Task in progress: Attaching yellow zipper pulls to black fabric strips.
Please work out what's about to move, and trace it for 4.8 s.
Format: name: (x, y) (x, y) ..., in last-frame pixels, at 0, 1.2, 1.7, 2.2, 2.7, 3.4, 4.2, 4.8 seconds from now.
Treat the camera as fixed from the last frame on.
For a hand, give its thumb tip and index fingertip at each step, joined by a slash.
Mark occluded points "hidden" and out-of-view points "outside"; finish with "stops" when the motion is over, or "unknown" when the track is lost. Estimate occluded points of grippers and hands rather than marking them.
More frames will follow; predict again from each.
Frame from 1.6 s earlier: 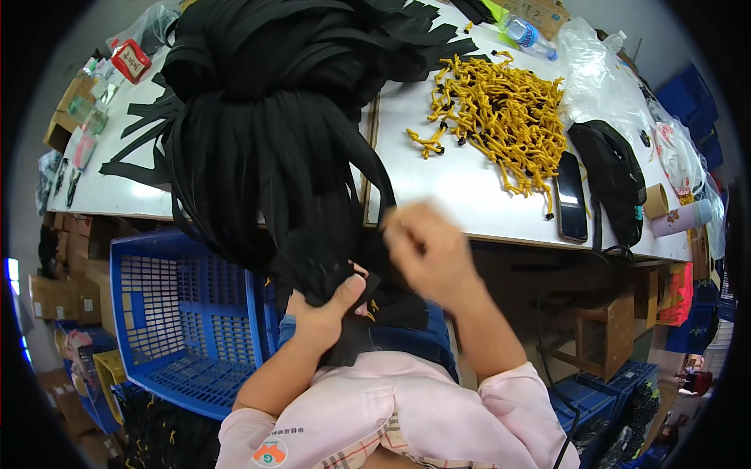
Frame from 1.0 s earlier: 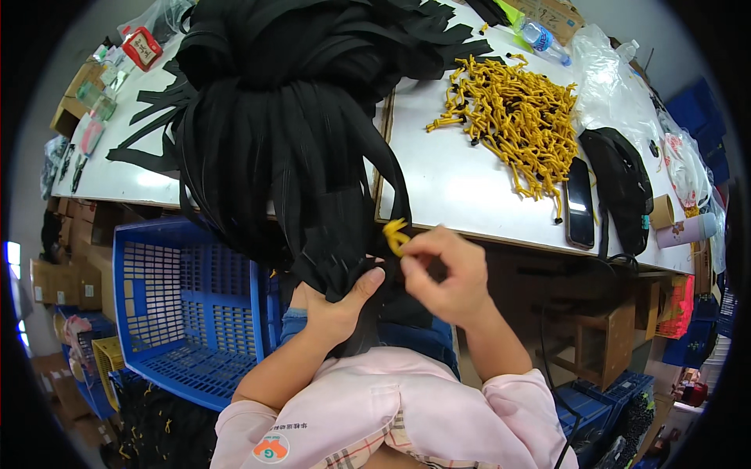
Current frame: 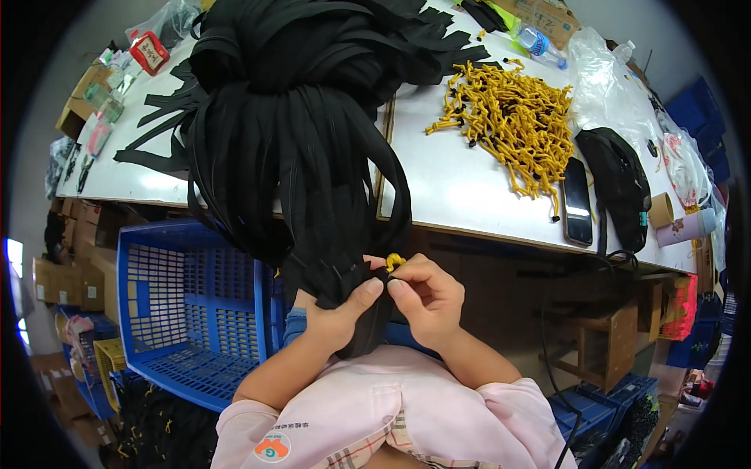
yellow zipper pull: (394, 261) (394, 270) (383, 307) (387, 313) (387, 313) (387, 313) hidden hidden
yellow zipper pull: hidden hidden hidden hidden hidden (442, 175) (410, 225) (385, 260)
left hand: (377, 282)/(375, 260) (374, 277)/(374, 273) (383, 284)/(385, 274) (387, 283)/(378, 272) (380, 276)/(375, 274) (380, 277)/(374, 266) (380, 275)/(377, 267) (385, 290)/(384, 280)
right hand: (393, 288)/(393, 281) (392, 297)/(398, 287) (387, 301)/(397, 276) (395, 284)/(390, 282) (453, 157)/(475, 126) (454, 188)/(456, 173) (409, 262)/(405, 248) (399, 291)/(392, 281)

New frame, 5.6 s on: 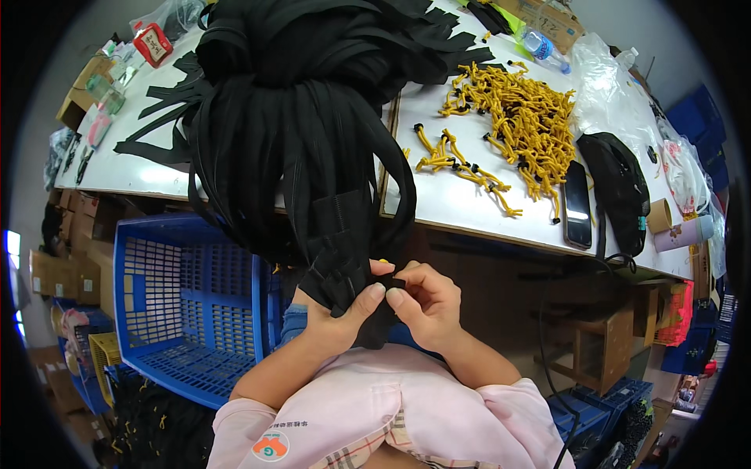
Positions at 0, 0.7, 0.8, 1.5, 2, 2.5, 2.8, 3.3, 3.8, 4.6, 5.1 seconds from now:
yellow zipper pull: (384, 263) (393, 303) (387, 306) hidden hidden hidden hidden hidden hidden hidden hidden
yellow zipper pull: (433, 162) (433, 162) (433, 162) (433, 162) (433, 162) (410, 166) (379, 242) (379, 260) (383, 269) (382, 271) hidden
left hand: (383, 289)/(381, 264) (365, 266)/(366, 266) (378, 279)/(376, 275) (386, 292)/(375, 280) (357, 327)/(356, 316) (337, 296)/(336, 290) (371, 274)/(366, 262) (379, 283)/(377, 269) (373, 283)/(369, 260) (374, 276)/(375, 274) (381, 290)/(380, 282)
right hand: (393, 290)/(394, 291) (377, 344)/(374, 318) (380, 321)/(383, 286) (396, 289)/(393, 292) (397, 260)/(398, 255) (414, 200)/(407, 186) (390, 270)/(390, 257) (396, 284)/(385, 271) (389, 287)/(390, 285) (389, 285)/(396, 282) (380, 289)/(381, 258)

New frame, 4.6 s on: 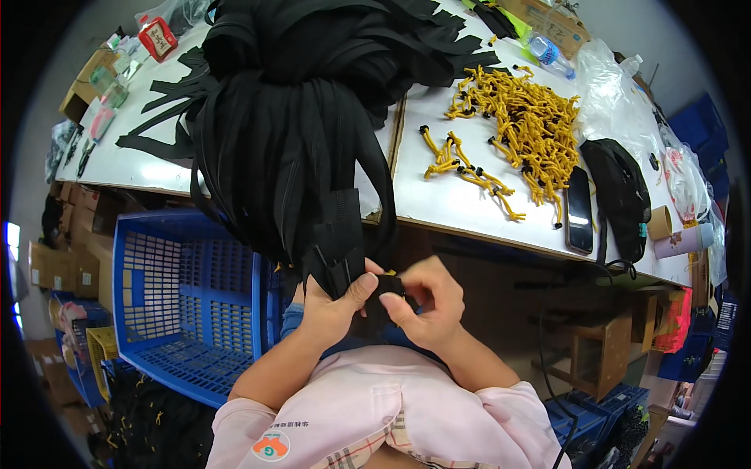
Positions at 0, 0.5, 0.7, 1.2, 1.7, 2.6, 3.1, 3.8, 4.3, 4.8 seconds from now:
yellow zipper pull: (508, 209) (508, 209) (508, 209) (508, 209) hidden hidden hidden (406, 272) (382, 272) (382, 268)
left hand: (380, 278)/(381, 275) (386, 292)/(385, 283) (388, 296)/(381, 282) (399, 312)/(402, 296) (402, 284)/(400, 270) (355, 274)/(347, 261) (363, 281)/(358, 269) (387, 300)/(391, 285) (388, 301)/(387, 284) (384, 298)/(385, 273)
right hand: (395, 286)/(401, 284) (386, 290)/(388, 260) (394, 298)/(397, 288) (407, 289)/(404, 297) (495, 210)/(498, 205) (402, 279)/(400, 266) (395, 298)/(391, 286) (408, 297)/(403, 282) (400, 297)/(392, 277) (400, 300)/(401, 299)

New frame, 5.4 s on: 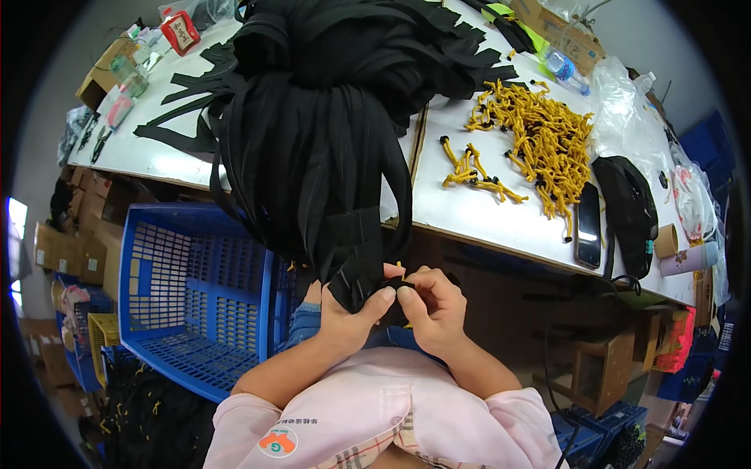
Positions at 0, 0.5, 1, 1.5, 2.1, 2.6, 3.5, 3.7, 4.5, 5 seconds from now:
bundle of black zipper strips: (324, 155) (327, 157) (328, 159) (340, 155) (332, 154) (328, 151) stops
yellow zipper pull: (399, 266) (406, 275) (387, 329) (400, 317) (416, 301) (416, 301) hidden hidden hidden hidden
yellow zipper pull: (487, 186) (487, 186) (487, 186) (487, 186) (481, 184) (426, 246) (414, 267) (404, 272) (402, 261) (400, 270)
left hand: (394, 290)/(397, 270) (394, 294)/(394, 283) (371, 265)/(396, 279) (405, 302)/(397, 263) (401, 275)/(397, 276) (406, 284)/(406, 270) (399, 280)/(396, 265) (395, 281)/(393, 262) (395, 289)/(400, 269) (398, 282)/(397, 282)
right hand: (402, 292)/(406, 294) (403, 302)/(409, 299) (391, 337)/(395, 310) (415, 300)/(416, 294) (460, 195)/(472, 194) (425, 283)/(422, 265) (410, 288)/(413, 277) (406, 288)/(414, 279) (404, 296)/(404, 298) (400, 290)/(406, 289)

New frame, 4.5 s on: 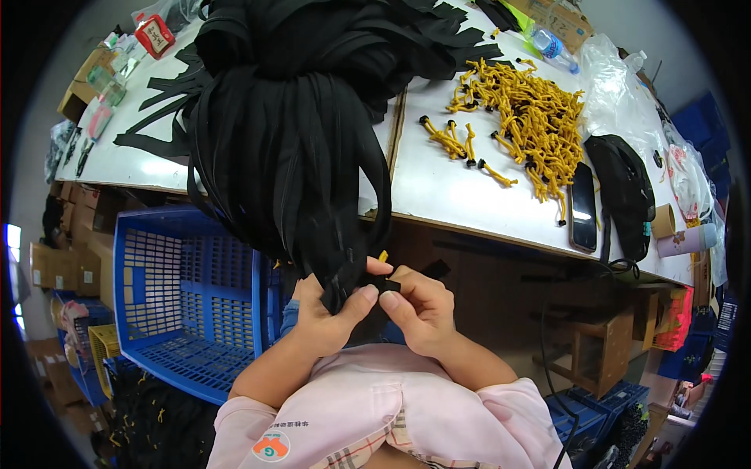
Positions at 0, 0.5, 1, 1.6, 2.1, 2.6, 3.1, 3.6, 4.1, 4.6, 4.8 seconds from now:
yellow zipper pull: (383, 257) (382, 266) (404, 305) (401, 299) (401, 299) (401, 299) hidden hidden hidden hidden hidden
yellow zipper pull: (499, 176) (499, 176) (499, 176) (499, 176) (397, 235) (390, 254) (392, 253) (385, 260) hidden hidden hidden
left hand: (376, 288)/(381, 266) (379, 280)/(379, 279) (399, 306)/(394, 282) (388, 288)/(392, 276) (392, 276)/(388, 263) (392, 282)/(388, 265) (384, 288)/(387, 264) (393, 297)/(393, 278) (392, 293)/(391, 294) (362, 252)/(390, 250) (382, 269)/(401, 267)
right hand: (387, 293)/(388, 295) (382, 287)/(390, 285) (387, 305)/(393, 296) (422, 233)/(423, 233) (412, 271)/(408, 258) (400, 281)/(398, 266) (406, 294)/(405, 294) (401, 298)/(396, 300) (397, 305)/(408, 299) (375, 311)/(376, 287) (380, 315)/(382, 307)

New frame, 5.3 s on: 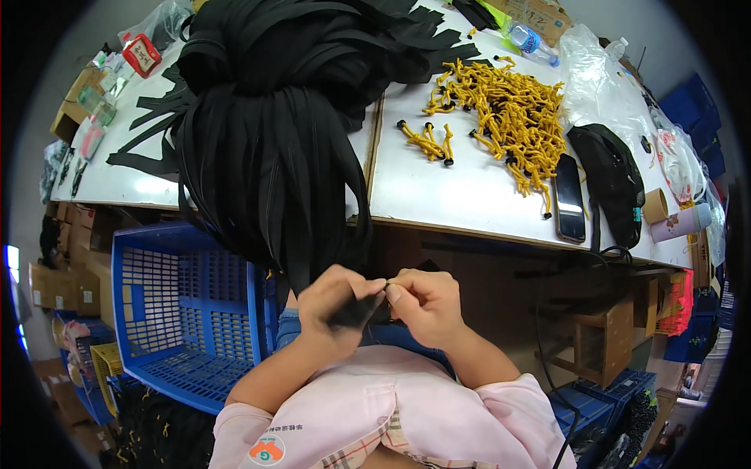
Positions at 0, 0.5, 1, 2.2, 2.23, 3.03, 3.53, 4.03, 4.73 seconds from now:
yellow zipper pull: (448, 143) (451, 154) (379, 236) (387, 257) (387, 258) (373, 264) (373, 290) (373, 313) hidden
yellow zipper pull: (426, 144) (426, 144) (426, 144) (426, 144) (426, 144) (426, 144) (426, 144) (426, 144) (444, 157)
left hand: (383, 297)/(380, 281) (375, 274)/(374, 269) (378, 282)/(372, 271) (363, 285)/(367, 268) (364, 286)/(367, 268) (366, 283)/(365, 277) (382, 296)/(382, 298) (376, 286)/(371, 280) (375, 272)/(371, 262)
right hand: (390, 290)/(388, 292) (460, 188)/(455, 172) (385, 273)/(391, 262) (385, 288)/(387, 288) (385, 290)/(387, 290) (370, 297)/(382, 284) (381, 277)/(380, 249) (385, 282)/(380, 290) (441, 194)/(441, 181)

